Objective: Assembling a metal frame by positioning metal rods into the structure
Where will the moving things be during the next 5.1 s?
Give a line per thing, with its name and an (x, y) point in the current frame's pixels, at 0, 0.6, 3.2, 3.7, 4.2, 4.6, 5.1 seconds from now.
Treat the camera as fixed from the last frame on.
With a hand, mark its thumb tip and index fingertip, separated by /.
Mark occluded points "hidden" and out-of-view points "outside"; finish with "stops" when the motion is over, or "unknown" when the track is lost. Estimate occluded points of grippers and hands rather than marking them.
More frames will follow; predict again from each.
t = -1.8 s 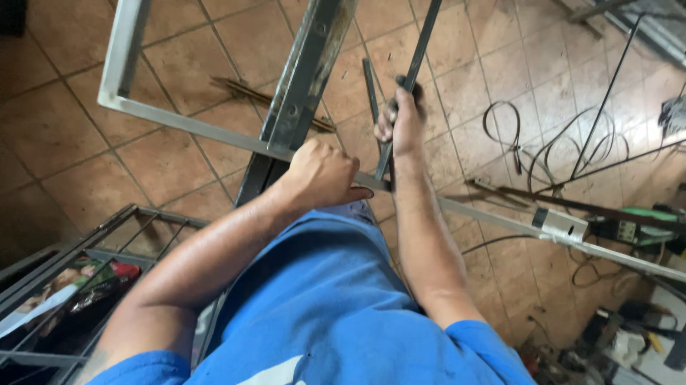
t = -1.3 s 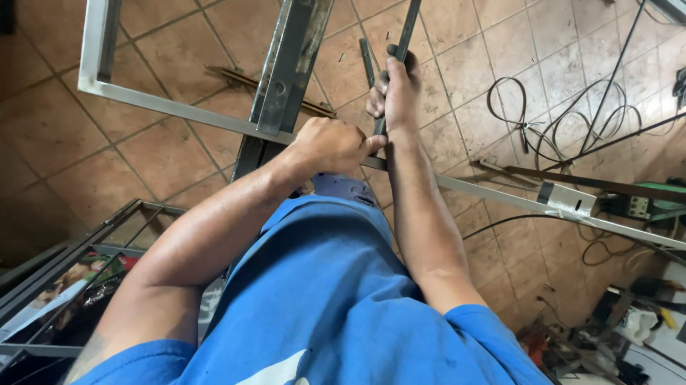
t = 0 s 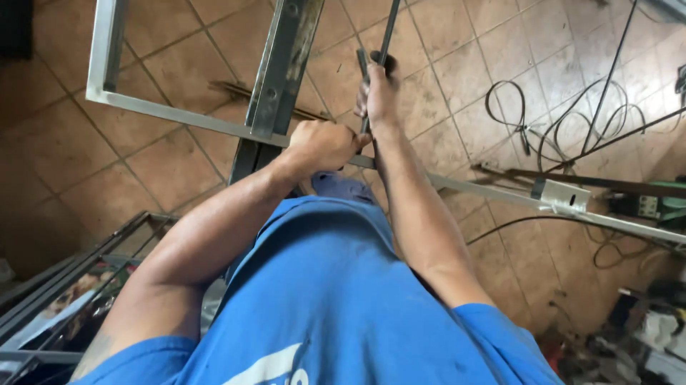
flat steel bar with holes: (383, 56) (387, 39) outside outside outside outside outside
left hand: (372, 136)/(343, 151) (366, 155)/(350, 159) (386, 37)/(380, 54) (388, 46)/(384, 62) (391, 40)/(389, 56) (391, 49)/(385, 64) (389, 59)/(384, 70)

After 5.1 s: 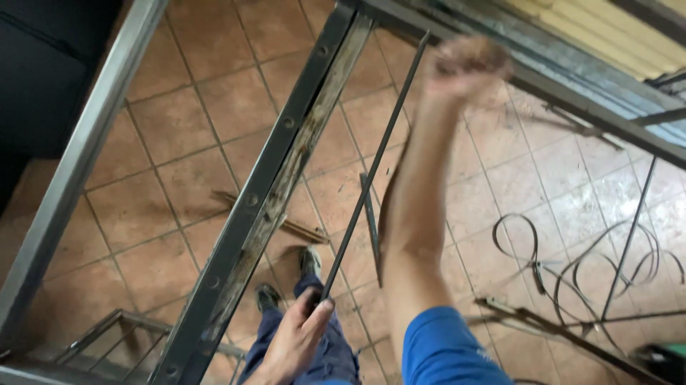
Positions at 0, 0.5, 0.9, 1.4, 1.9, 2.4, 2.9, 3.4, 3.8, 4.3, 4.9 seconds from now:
flat steel bar with holes: (358, 207) (356, 207) (346, 239) (229, 138) stops
left hand: (330, 299)/(322, 313) (332, 293)/(320, 312) (303, 321)/(297, 283) outside outside outside outside outside outside outside outside
right hand: (496, 41)/(478, 60) outside/(474, 6) (423, 190)/(431, 196) outside outside outside outside outside outside outside outside

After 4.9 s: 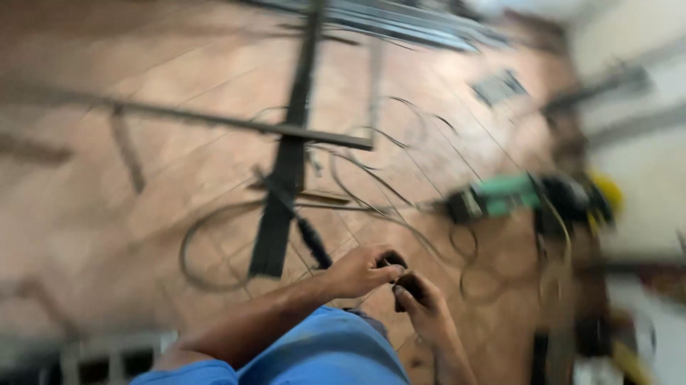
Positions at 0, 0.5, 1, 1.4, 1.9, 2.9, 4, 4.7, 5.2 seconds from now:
flat steel bar with holes: hidden hidden hidden hidden hidden outside (150, 182) (430, 230) (537, 140)
left hand: (398, 270)/(404, 270) (229, 314)/(239, 305) outside outside outside outside outside (356, 300)/(363, 300) (495, 223)/(483, 227)
right hand: (397, 288)/(396, 293) (252, 316)/(252, 319) outside outside outside outside outside outside (499, 266)/(497, 264)

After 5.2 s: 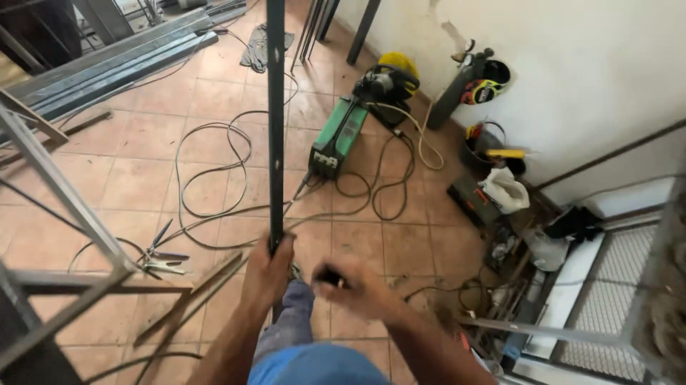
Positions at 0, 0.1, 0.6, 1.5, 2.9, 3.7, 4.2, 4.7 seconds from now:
flat steel bar with holes: (275, 112) (282, 99) outside outside outside (136, 14) (181, 140) (241, 329)
long dark round metal rod: hidden hidden hidden hidden outside outside (62, 103) (64, 306)
left hand: (289, 236)/(290, 243) (289, 189)/(289, 199) (276, 30)/(281, 39) outside outside (208, 18)/(210, 20) (238, 105)/(239, 101) (309, 268)/(310, 265)
right hand: (314, 284)/(315, 280) (308, 229)/(309, 227) (299, 52)/(299, 52) outside outside outside (113, 51)/(142, 55) (126, 216)/(156, 198)

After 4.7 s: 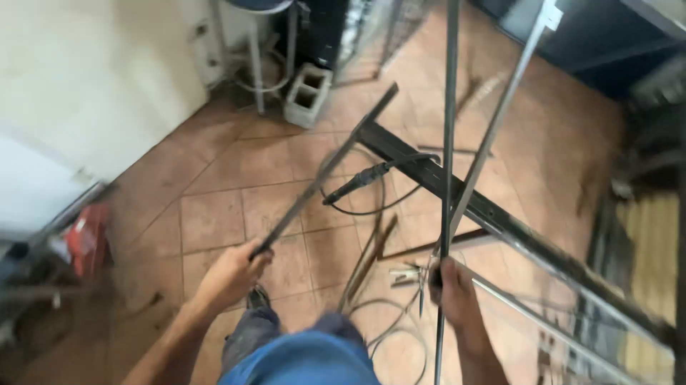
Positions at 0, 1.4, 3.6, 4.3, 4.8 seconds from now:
flat steel bar with holes: (319, 180) outside outside outside outside
long dark round metal rod: (447, 171) (501, 43) hidden hidden hidden
left hand: (269, 248)/(268, 254) outside outside outside outside
right hand: (449, 250)/(438, 278) (484, 64)/(473, 83) unknown

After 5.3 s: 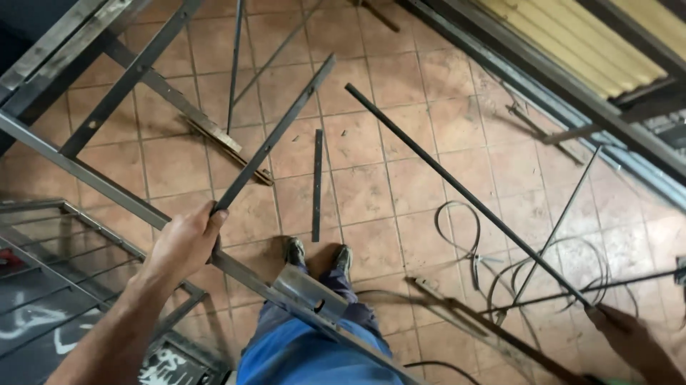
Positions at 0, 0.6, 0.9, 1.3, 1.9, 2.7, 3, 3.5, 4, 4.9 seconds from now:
flat steel bar with holes: (267, 148) (292, 151) (294, 151) (340, 171) (334, 77) (342, 51) stops
long dark round metal rod: (520, 244) (519, 257) (521, 257) (512, 230) (497, 112) (482, 68) stops
left hand: (224, 212)/(217, 228) (245, 217)/(244, 231) (247, 228)/(238, 227) (276, 233)/(271, 230) (305, 131)/(300, 140) (313, 99)/(308, 109) stops
right hand: (593, 317)/(591, 321) (593, 327)/(592, 336) (598, 328)/(597, 340) (581, 295)/(591, 312) (535, 141)/(546, 158) (516, 91)/(526, 101) (516, 88)/(527, 104) (512, 87)/(525, 103) (507, 92)/(525, 112) (505, 91)/(519, 109)

